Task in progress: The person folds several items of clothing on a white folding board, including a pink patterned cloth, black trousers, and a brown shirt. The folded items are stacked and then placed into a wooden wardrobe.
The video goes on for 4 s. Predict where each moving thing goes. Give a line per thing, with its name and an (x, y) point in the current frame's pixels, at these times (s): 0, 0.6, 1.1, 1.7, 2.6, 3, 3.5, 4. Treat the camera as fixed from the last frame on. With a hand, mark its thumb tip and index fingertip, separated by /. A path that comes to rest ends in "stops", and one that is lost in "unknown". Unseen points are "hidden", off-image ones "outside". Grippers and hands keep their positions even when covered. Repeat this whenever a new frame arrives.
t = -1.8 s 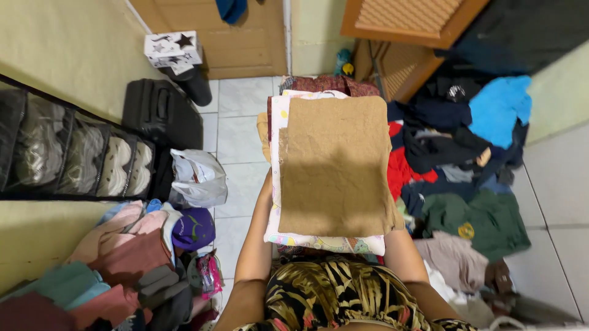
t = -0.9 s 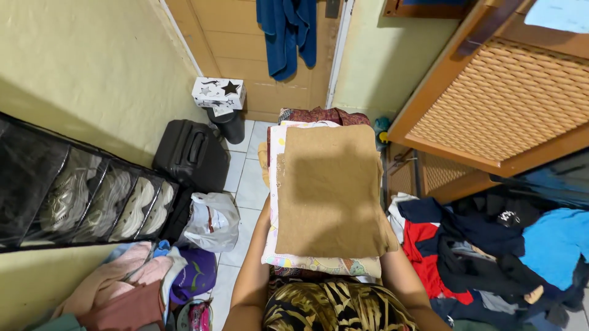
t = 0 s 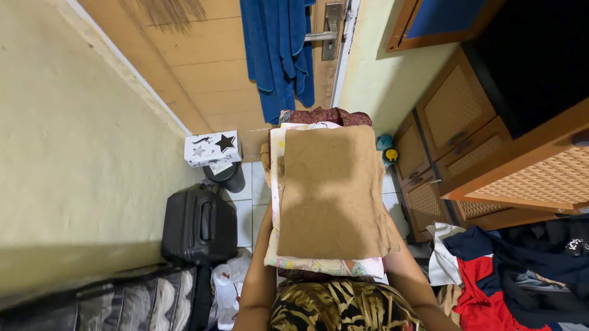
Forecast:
stack of folded clothes with a tan piece on top: (329, 193) (337, 127) (361, 77) (397, 48) (454, 6) (482, 3) outside outside
left hand: (289, 189)/(294, 188) (299, 131)/(304, 131) (325, 79)/(332, 81) (374, 35)/(382, 42) outside outside outside outside
right hand: (384, 178)/(370, 175) (390, 115)/(377, 114) (415, 80)/(404, 80) (440, 80)/(434, 79) (473, 74)/(469, 75) (508, 56)/(503, 57) (551, 40)/(543, 42) (588, 25)/(579, 29)

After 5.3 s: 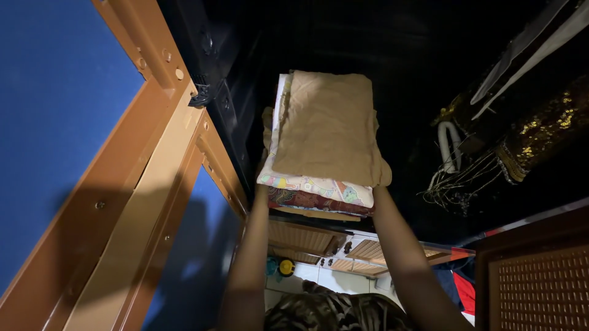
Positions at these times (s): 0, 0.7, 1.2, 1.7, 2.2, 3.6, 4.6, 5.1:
stack of folded clothes with a tan piece on top: (324, 140) (314, 132) (309, 112) (300, 119) (277, 153) stops
left hand: (279, 155)/(280, 143) (286, 187)/(288, 186) (281, 169)/(281, 166) (269, 180)/(255, 175) (271, 229)/(254, 215) outside/(283, 311) outside outside
right hand: (373, 188)/(361, 185) (356, 167)/(344, 165) (345, 150)/(340, 145) (348, 180)/(351, 168) (330, 220)/(328, 204) outside outside outside

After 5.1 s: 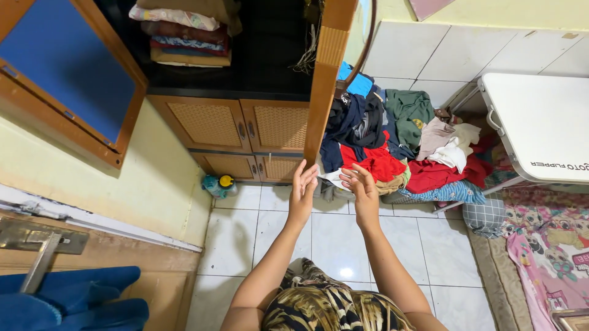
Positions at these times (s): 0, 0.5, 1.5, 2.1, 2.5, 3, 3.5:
left hand: (313, 179)/(305, 161) (336, 168)/(333, 151) (387, 156)/(381, 139) (444, 166)/(435, 148) (468, 155)/(460, 139) (498, 129)/(489, 116) (517, 108)/(508, 97)
right hand: (355, 178)/(353, 165) (378, 168)/(378, 158) (442, 159)/(440, 149) (506, 171)/(500, 161) (529, 165)/(524, 156) (559, 140)/(553, 132) (575, 119)/(569, 113)

